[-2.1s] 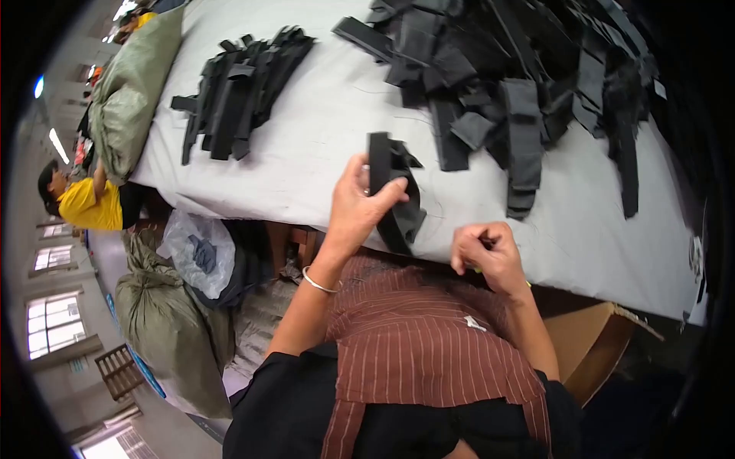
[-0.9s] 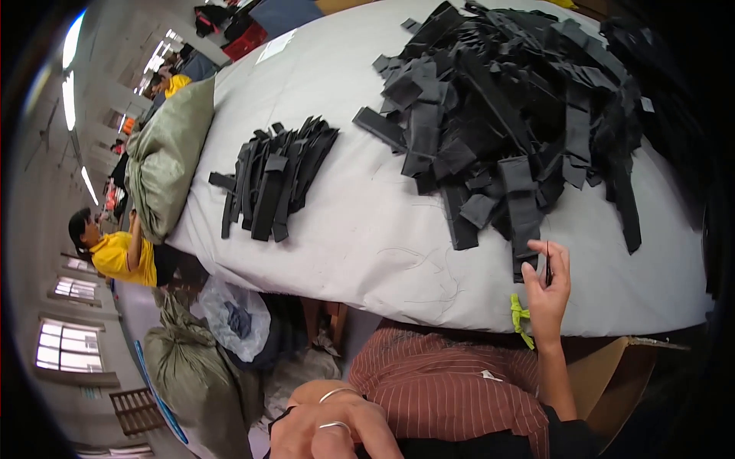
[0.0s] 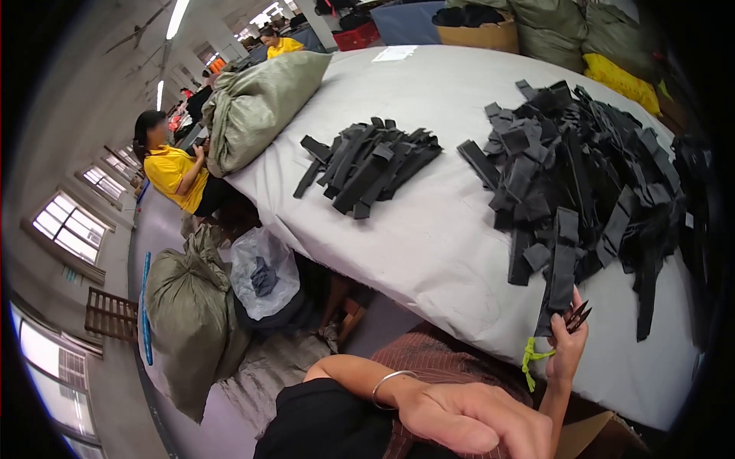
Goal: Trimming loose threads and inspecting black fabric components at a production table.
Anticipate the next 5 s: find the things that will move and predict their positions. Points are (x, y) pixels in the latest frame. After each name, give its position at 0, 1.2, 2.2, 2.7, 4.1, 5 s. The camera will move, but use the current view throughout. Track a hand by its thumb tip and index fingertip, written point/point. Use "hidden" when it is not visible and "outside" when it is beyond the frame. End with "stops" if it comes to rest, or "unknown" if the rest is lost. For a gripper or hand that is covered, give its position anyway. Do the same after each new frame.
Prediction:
black fabric strap: (560, 271) (485, 287) (477, 301) (485, 303) (480, 324) (514, 264)
thread snips with neon yellow cord: (577, 318) (539, 280) (513, 287) (518, 286) (514, 295) (539, 296)
left hand: (533, 431)/outside (494, 297)/(488, 267) (463, 266)/(493, 287) (471, 275)/(495, 300) (488, 298)/(494, 308) (496, 304)/(503, 264)
right hand: (552, 319)/(568, 287) (537, 285)/(540, 270) (512, 294)/(518, 281) (515, 290)/(520, 283) (503, 300)/(508, 274) (520, 291)/(516, 281)

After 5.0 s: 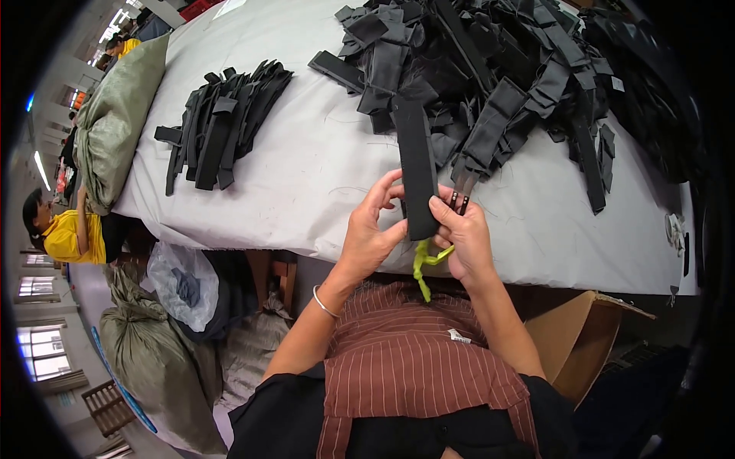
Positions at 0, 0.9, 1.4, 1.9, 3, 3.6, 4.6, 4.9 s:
black fabric strap: (416, 170) (409, 204) (429, 215) (430, 209) (425, 201) (410, 193) (409, 204) (407, 204)
thread snips with neon yellow cord: (461, 197) (449, 222) (484, 187) (478, 188) (467, 184) (454, 202) (440, 216) (436, 215)
left hand: (410, 223)/(402, 173) (422, 236)/(422, 219) (395, 269)/(424, 246) (407, 234)/(430, 216) (412, 222)/(408, 209) (400, 208)/(403, 201) (406, 221)/(402, 216) (406, 230)/(398, 219)
right hand: (434, 199)/(425, 188) (423, 219)/(420, 203) (448, 177)/(459, 199) (448, 179)/(454, 197) (440, 185)/(441, 185) (446, 206)/(448, 191) (432, 220)/(438, 207) (428, 219)/(435, 206)

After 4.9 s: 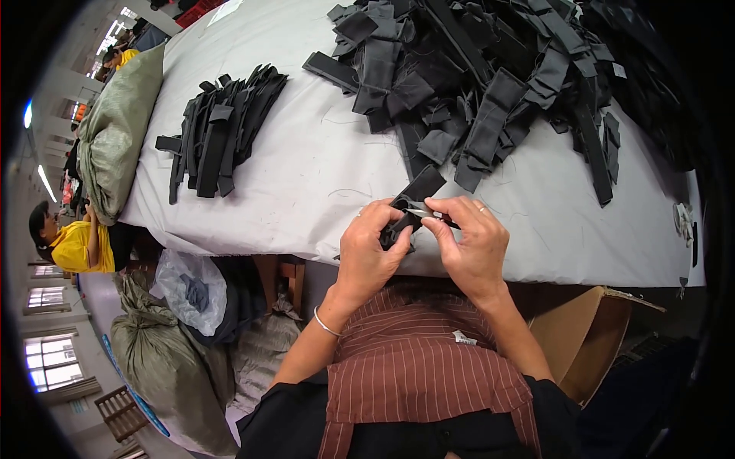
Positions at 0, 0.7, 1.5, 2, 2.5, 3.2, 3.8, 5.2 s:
black fabric strap: (407, 204) (393, 198) (401, 192) (405, 198) (393, 192) (372, 186) (372, 188) (399, 266)
thread snips with neon yellow cord: (435, 215) (447, 213) (446, 240) (453, 271) (446, 225) (431, 242) (429, 246) (459, 206)
left hand: (406, 231)/(398, 220) (395, 229)/(392, 222) (395, 237)/(400, 192) (399, 227)/(411, 208) (408, 230)/(412, 214) (393, 212)/(388, 195) (393, 214)/(389, 197) (398, 214)/(415, 200)
right hand: (427, 220)/(434, 205) (438, 219)/(445, 206) (424, 249)/(428, 225) (444, 264)/(431, 256) (423, 226)/(431, 222) (425, 249)/(430, 234) (420, 252)/(430, 241) (440, 210)/(442, 193)

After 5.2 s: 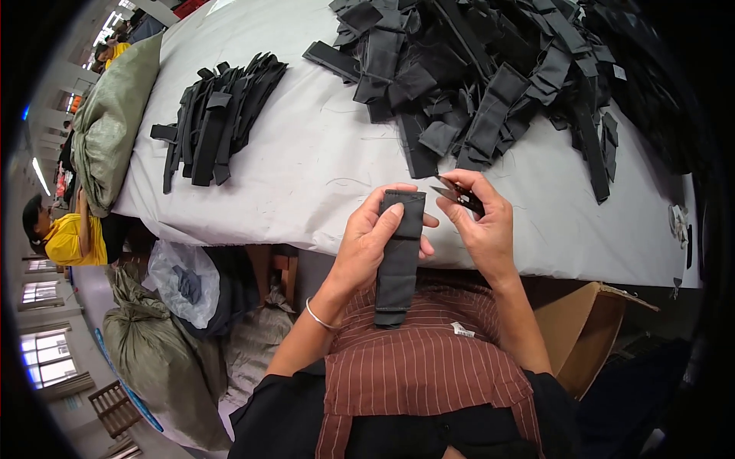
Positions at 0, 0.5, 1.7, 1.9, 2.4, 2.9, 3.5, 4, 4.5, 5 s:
thread snips with neon yellow cord: (461, 197) (428, 217) (430, 205) (447, 201) (431, 203) (419, 209) (430, 222) (443, 188) (422, 246) (418, 247)
left hand: (399, 203)/(416, 190) (416, 217)/(418, 209) (407, 214)/(411, 209) (407, 214)/(411, 208) (407, 215)/(411, 209) (408, 218)/(414, 209) (369, 196)/(403, 187) (380, 201)/(409, 206) (368, 195)/(388, 204) (373, 200)/(385, 208)
right hand: (441, 201)/(443, 183) (435, 215)/(432, 202) (432, 209)/(432, 201) (439, 205)/(443, 197) (430, 211)/(434, 199) (420, 213)/(421, 199) (409, 223)/(415, 204) (417, 182)/(419, 191) (414, 251)/(421, 232) (415, 252)/(419, 236)

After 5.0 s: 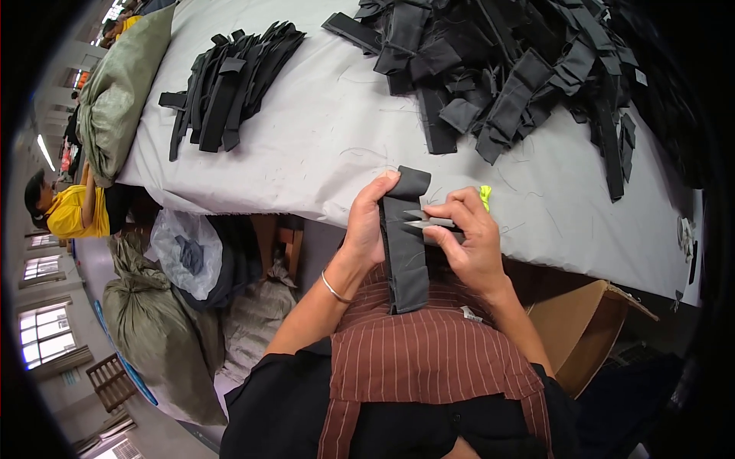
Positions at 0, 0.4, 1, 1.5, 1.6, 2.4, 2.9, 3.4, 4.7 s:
black fabric strap: (404, 242) (408, 246) (405, 241) (404, 233) (401, 228) (390, 203) (391, 194) (405, 153) (391, 168)
thread snips with neon yellow cord: (432, 224) (417, 226) (469, 239) (494, 196) (469, 214) (467, 216) (460, 207) (477, 198) (464, 196)
left hand: (389, 172)/(401, 182) (395, 176)/(403, 185) (411, 251)/(416, 224) (405, 247)/(414, 209) (399, 239)/(416, 209) (382, 215)/(400, 189) (391, 212)/(414, 182) (376, 156)/(387, 148) (379, 166)/(386, 155)
right hand: (428, 229)/(434, 212) (414, 231)/(422, 219) (446, 245)/(441, 240) (455, 219)/(442, 201) (442, 217)/(428, 195) (454, 200)/(455, 203) (438, 211)/(425, 185) (441, 198)/(442, 182) (441, 199)/(443, 180)

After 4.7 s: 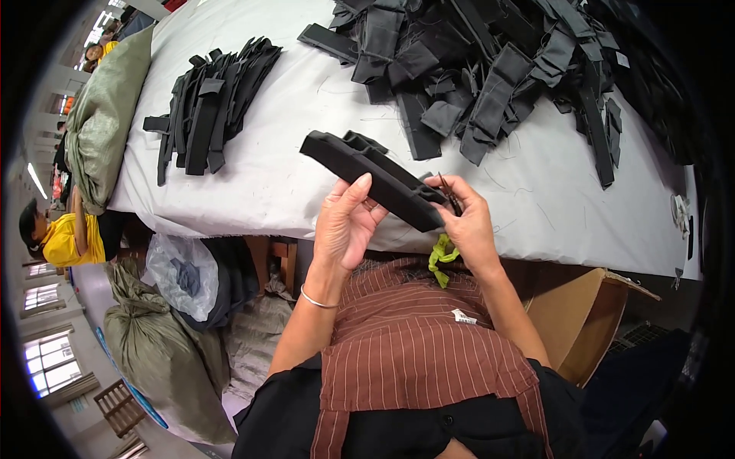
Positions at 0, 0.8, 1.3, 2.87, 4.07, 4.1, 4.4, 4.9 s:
black fabric strap: (374, 178) (378, 180) (381, 186) (365, 182) (403, 196) (403, 191) (407, 186) (348, 187)
thread snips with neon yellow cord: (450, 199) (433, 195) (435, 199) (444, 203) hidden hidden hidden (423, 224)
left hand: (362, 178)/(369, 165) (368, 179)/(370, 164) (372, 184)/(374, 170) (388, 200)/(372, 176) (411, 221)/(384, 195) (414, 221)/(387, 194) (416, 211)/(404, 198) (358, 189)/(349, 176)
right hand: (428, 204)/(428, 185) (430, 203)/(429, 185) (437, 206)/(434, 192) (438, 204)/(443, 198) (408, 228)/(412, 221) (408, 229)/(409, 221) (407, 234)/(405, 225) (416, 230)/(414, 217)

